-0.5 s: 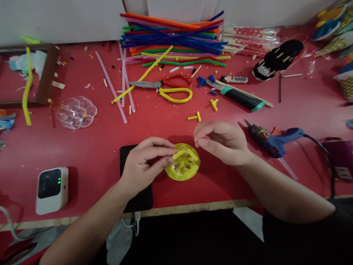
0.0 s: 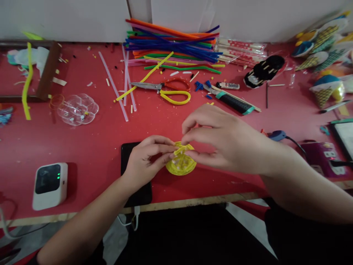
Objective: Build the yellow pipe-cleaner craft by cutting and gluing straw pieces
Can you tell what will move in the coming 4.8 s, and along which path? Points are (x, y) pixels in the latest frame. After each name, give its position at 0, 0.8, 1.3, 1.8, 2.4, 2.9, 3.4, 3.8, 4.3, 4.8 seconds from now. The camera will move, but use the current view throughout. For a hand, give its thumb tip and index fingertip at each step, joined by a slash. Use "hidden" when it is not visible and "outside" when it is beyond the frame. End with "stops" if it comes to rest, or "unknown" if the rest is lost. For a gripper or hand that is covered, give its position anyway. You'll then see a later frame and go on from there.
yellow pipe-cleaner craft: (181, 160) (181, 162) (183, 159) (176, 147) (176, 150) (177, 153) stops
left hand: (174, 154)/(178, 152) (176, 155)/(179, 153) (175, 155)/(178, 153) (165, 147)/(166, 144) (177, 162)/(168, 129) (178, 161)/(177, 143) (184, 168)/(181, 140) (184, 167)/(181, 139) (185, 168)/(182, 142) (185, 168)/(166, 143)
right hand: (187, 149)/(187, 151) (183, 151)/(185, 155) (202, 140)/(196, 149) (204, 105)/(207, 109) (197, 118)/(193, 119) (190, 164)/(191, 159) (185, 164)/(186, 164) (188, 164)/(185, 164) (192, 164)/(188, 162) (228, 163)/(227, 159)

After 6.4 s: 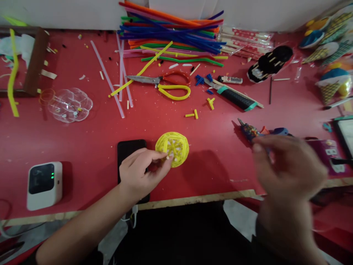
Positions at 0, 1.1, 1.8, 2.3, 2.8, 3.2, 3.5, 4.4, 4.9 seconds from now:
blue hot glue gun: (256, 133) (266, 160) (249, 157) (237, 155) (253, 165) (251, 164) (251, 164) (252, 164) (256, 171)
right hand: (251, 151)/(251, 145) (244, 164)/(246, 167) unknown

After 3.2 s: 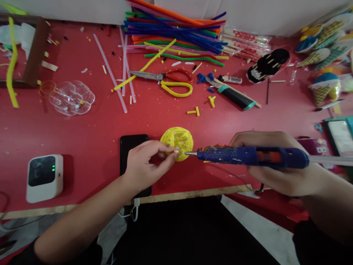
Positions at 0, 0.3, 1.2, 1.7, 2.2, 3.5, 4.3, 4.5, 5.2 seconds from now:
blue hot glue gun: (251, 156) (251, 156) (252, 156) (256, 162) (254, 163) (262, 139) stops
left hand: (176, 152)/(171, 155) (175, 152)/(171, 154) (175, 152)/(171, 154) (175, 152)/(172, 154) (175, 152)/(172, 154) (169, 142)/(170, 139) (171, 145)/(175, 145) stops
right hand: (240, 161)/(243, 166) (241, 161)/(246, 166) (243, 162)/(247, 166) (246, 167)/(235, 162) (242, 169)/(233, 162) (229, 141)/(225, 129) (188, 160)/(186, 130) stops

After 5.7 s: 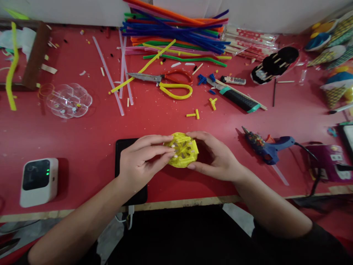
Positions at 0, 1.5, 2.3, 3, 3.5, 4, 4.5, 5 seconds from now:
short yellow pipe-cleaner piece: (197, 114) (197, 109) (253, 68) (177, 155) (174, 153) stops
right hand: (186, 167)/(183, 136) (191, 117)/(192, 108) (234, 88)/(235, 67) (175, 166)/(173, 149) (172, 160)/(171, 146) (172, 159)/(169, 146) stops

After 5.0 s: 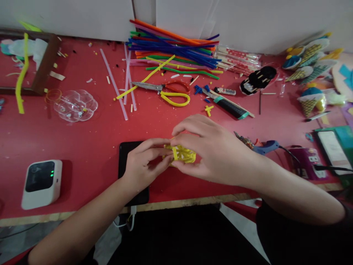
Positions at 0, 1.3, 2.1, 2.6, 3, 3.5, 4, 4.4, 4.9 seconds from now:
short yellow pipe-cleaner piece: (175, 153) (181, 159) (182, 160) (181, 161) (181, 161) (181, 160) (179, 158) (176, 159) (175, 161)
right hand: (175, 157)/(172, 148) (188, 167)/(191, 141) (182, 160)/(187, 143) (183, 162)/(187, 144) (182, 162)/(186, 144) (181, 161)/(185, 143) (182, 161)/(185, 144) (183, 159)/(186, 148) (193, 157)/(190, 142)

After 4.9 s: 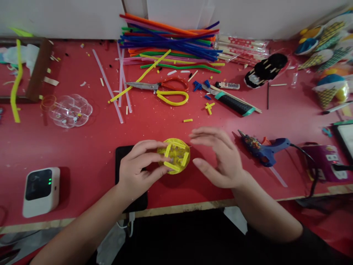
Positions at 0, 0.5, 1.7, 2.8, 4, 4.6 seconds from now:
yellow pipe-cleaner craft: (175, 155) (176, 155) (173, 157) (161, 158) (166, 160) (165, 161)
blue hot glue gun: (264, 150) (264, 150) (252, 151) hidden (244, 224) hidden
short yellow pipe-cleaner piece: (172, 167) (172, 167) (174, 168) (172, 183) (176, 185) (176, 186)
left hand: (170, 164)/(167, 160) (168, 163)/(168, 161) (175, 170)/(168, 141) (175, 172)/(154, 142) (175, 172)/(165, 144) (179, 180)/(164, 146)
right hand: (191, 163)/(187, 147) (287, 145)/(273, 137) (262, 150)/(247, 141) (247, 218)/(228, 194) (249, 195)/(235, 195) (255, 192)/(243, 191)

